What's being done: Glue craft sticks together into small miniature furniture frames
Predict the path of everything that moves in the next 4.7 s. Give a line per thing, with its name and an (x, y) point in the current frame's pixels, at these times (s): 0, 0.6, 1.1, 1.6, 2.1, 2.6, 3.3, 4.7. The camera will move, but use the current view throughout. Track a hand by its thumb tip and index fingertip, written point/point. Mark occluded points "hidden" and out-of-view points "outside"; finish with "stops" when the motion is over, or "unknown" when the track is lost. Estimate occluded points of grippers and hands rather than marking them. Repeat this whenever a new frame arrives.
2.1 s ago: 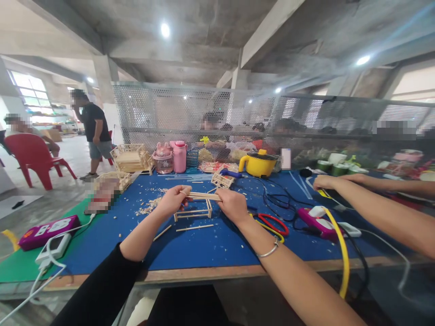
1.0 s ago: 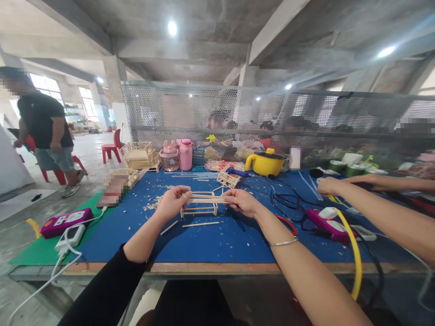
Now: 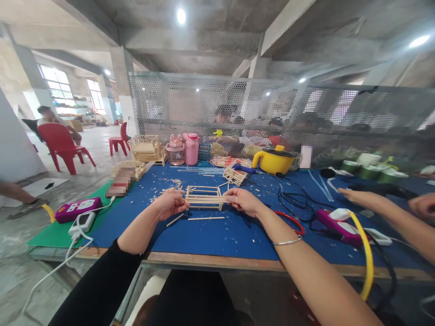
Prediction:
bunch of thin wooden craft sticks: (205, 198) (206, 198) (224, 191) (218, 193) stops
right hand: (223, 198)/(224, 198) (222, 198)/(223, 198) (236, 194)/(237, 195) (227, 200)/(226, 197) (226, 201)/(221, 201) stops

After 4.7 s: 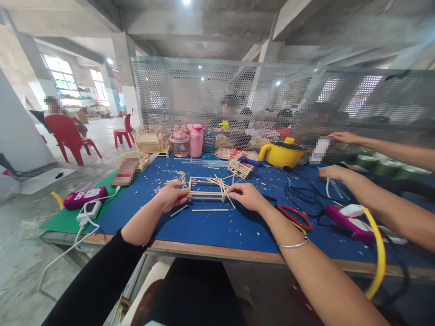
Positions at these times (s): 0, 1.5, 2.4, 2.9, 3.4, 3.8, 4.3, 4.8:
single thin wooden craft stick: (208, 193) (208, 193) (206, 191) (206, 192) (213, 190) (225, 186) (212, 172) (212, 168)
left hand: (192, 189)/(187, 183) (188, 191)/(186, 184) (187, 190)/(185, 183) (187, 190)/(186, 183) (212, 184)/(213, 176) (222, 188)/(221, 193) (207, 174)/(209, 179) (208, 174)/(209, 177)
right hand: (229, 194)/(225, 195) (228, 195)/(227, 197) (228, 194)/(226, 196) (227, 194)/(226, 196) (227, 190)/(225, 194) (228, 188)/(227, 192) (239, 198)/(252, 204) (242, 190)/(247, 194)

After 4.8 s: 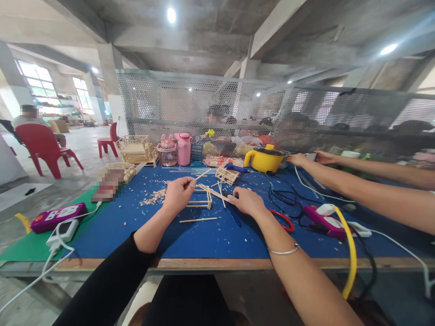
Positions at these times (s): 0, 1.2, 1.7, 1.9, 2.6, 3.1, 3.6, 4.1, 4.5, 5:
single thin wooden craft stick: (198, 177) (199, 179) (212, 187) (215, 188) (219, 190) (209, 187) (210, 188) (213, 191) stops
blue-handled cutting pliers: hidden (235, 196) (219, 172) (218, 175) (242, 181) (230, 204) (229, 204) (229, 208) stops
left hand: (194, 182)/(196, 186) (194, 182)/(197, 188) (207, 191)/(207, 197) (208, 195)/(206, 203) (215, 195)/(218, 202) (211, 188)/(211, 198) (212, 190)/(212, 199) (214, 192)/(213, 200) (216, 196)/(208, 207) (216, 197)/(207, 207)
right hand: (228, 196)/(234, 199) (243, 198)/(241, 201) (231, 183)/(232, 193) (229, 200)/(224, 185) (235, 202)/(231, 181) (238, 222)/(222, 193) (239, 222)/(224, 193) (235, 221)/(222, 207) (238, 221)/(223, 203) (238, 223)/(221, 202)

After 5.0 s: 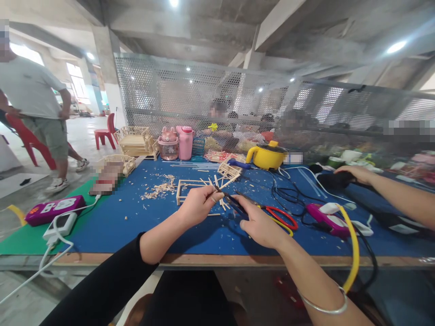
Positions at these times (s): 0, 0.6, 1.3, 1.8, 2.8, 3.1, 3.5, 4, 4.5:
single thin wooden craft stick: (220, 188) (213, 193) (209, 185) (195, 196) stops
blue-handled cutting pliers: (236, 205) (232, 198) (245, 201) (254, 203) stops
left hand: (222, 194)/(212, 204) (219, 191)/(214, 206) (204, 187)/(208, 163) (183, 186)/(180, 191) (181, 191)/(181, 187) (180, 192)/(180, 187) (180, 189)/(179, 190) (184, 192)/(179, 191) (183, 195)/(178, 194)
right hand: (244, 221)/(226, 198) (244, 207)/(240, 187) (210, 188)/(208, 188) (213, 194)/(209, 197) (216, 195)/(210, 195) (216, 195)/(209, 195) stops

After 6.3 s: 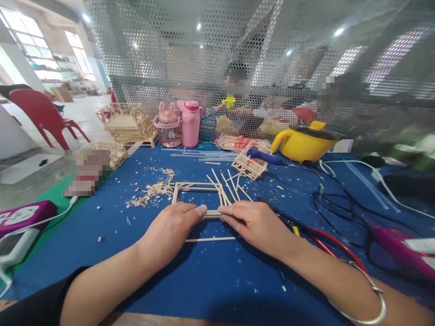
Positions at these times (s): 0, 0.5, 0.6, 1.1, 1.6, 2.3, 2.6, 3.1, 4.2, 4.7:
single thin wooden craft stick: (209, 213) (196, 212) (196, 211) (200, 211) (200, 216) (198, 215) (199, 217) (213, 217) (212, 217) (217, 222)
rectangular craft stick frame: (199, 199) (197, 200) (197, 198) (200, 199) (199, 204) (198, 205) (199, 205) (201, 203) (202, 204) (208, 206)
left hand: (200, 219)/(209, 215) (161, 180)/(164, 169) (166, 188)/(169, 176) (185, 202)/(177, 191) (182, 209)/(179, 198) (178, 205)/(177, 196) (182, 203)/(182, 185) (203, 224)/(213, 217) (204, 221)/(213, 217) (209, 223)/(215, 222)
right hand: (223, 216)/(215, 214) (224, 214)/(214, 213) (223, 213)/(214, 212) (225, 213)/(216, 212) (225, 220)/(220, 216) (224, 214)/(219, 218) (225, 214)/(221, 220) (227, 215)/(221, 218) (254, 201)/(249, 197) (234, 229)/(231, 232)

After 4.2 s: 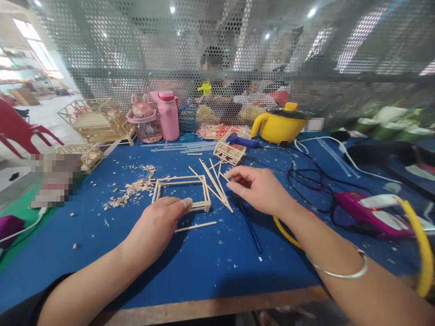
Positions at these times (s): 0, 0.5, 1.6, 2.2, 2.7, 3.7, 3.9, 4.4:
single thin wooden craft stick: (193, 205) (197, 209) (182, 211) (183, 213) (185, 212) (181, 212) (182, 213) (186, 214)
left hand: (184, 209)/(194, 205) (188, 211)/(196, 209) (158, 216)/(159, 207) (156, 216)/(156, 215) (156, 218)/(154, 214) (154, 216)/(153, 212) (155, 221)/(152, 211) (156, 223)/(159, 215)
right hand: (231, 184)/(226, 181) (214, 212)/(212, 216) (209, 207)/(208, 212) (210, 209)/(205, 210) (216, 207)/(207, 211) (211, 207)/(204, 208) (212, 206)/(205, 208) (226, 198)/(216, 192)

